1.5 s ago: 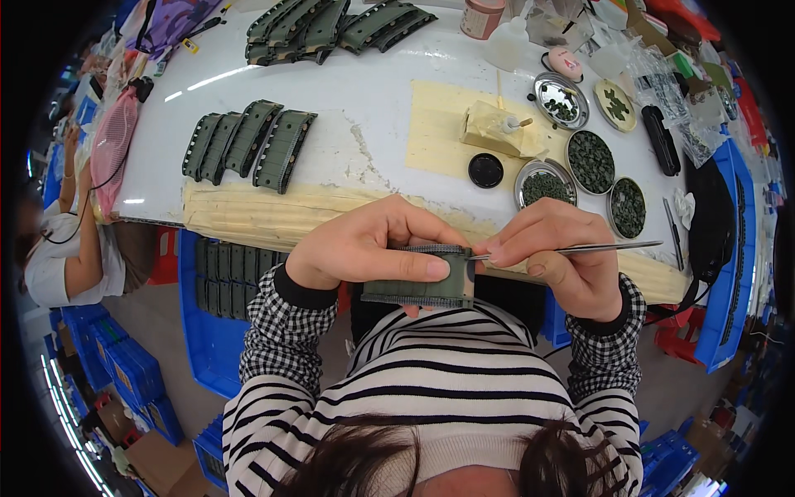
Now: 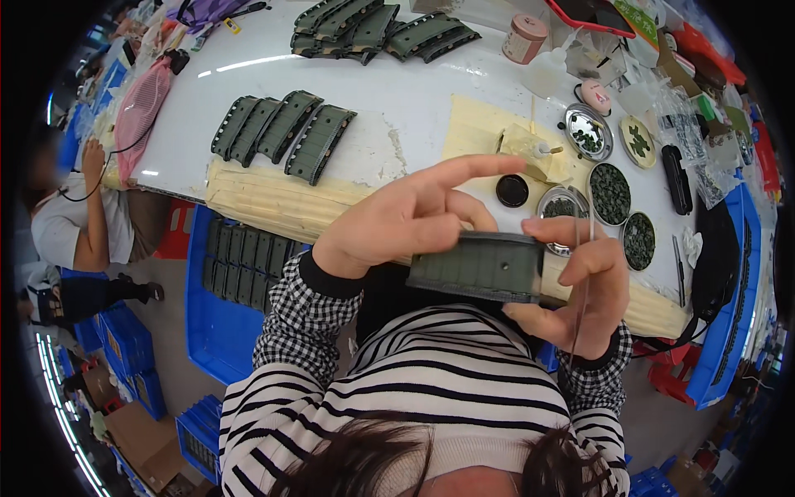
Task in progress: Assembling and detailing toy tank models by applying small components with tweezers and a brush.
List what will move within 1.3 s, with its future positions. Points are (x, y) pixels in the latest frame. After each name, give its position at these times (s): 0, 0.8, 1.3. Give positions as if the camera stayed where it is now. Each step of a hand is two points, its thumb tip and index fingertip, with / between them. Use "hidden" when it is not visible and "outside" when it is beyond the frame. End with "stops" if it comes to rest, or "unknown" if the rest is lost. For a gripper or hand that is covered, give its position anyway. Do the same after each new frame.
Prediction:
green camouflage tank hull piece: (476, 266) (466, 191) (464, 196)
metal tweezers: (583, 283) (569, 287) (562, 285)
left hand: (470, 229)/(502, 162) (454, 172)/(466, 152) (456, 179)/(465, 157)
right hand: (501, 311)/(562, 271) (517, 264)/(536, 230) (510, 266)/(525, 232)

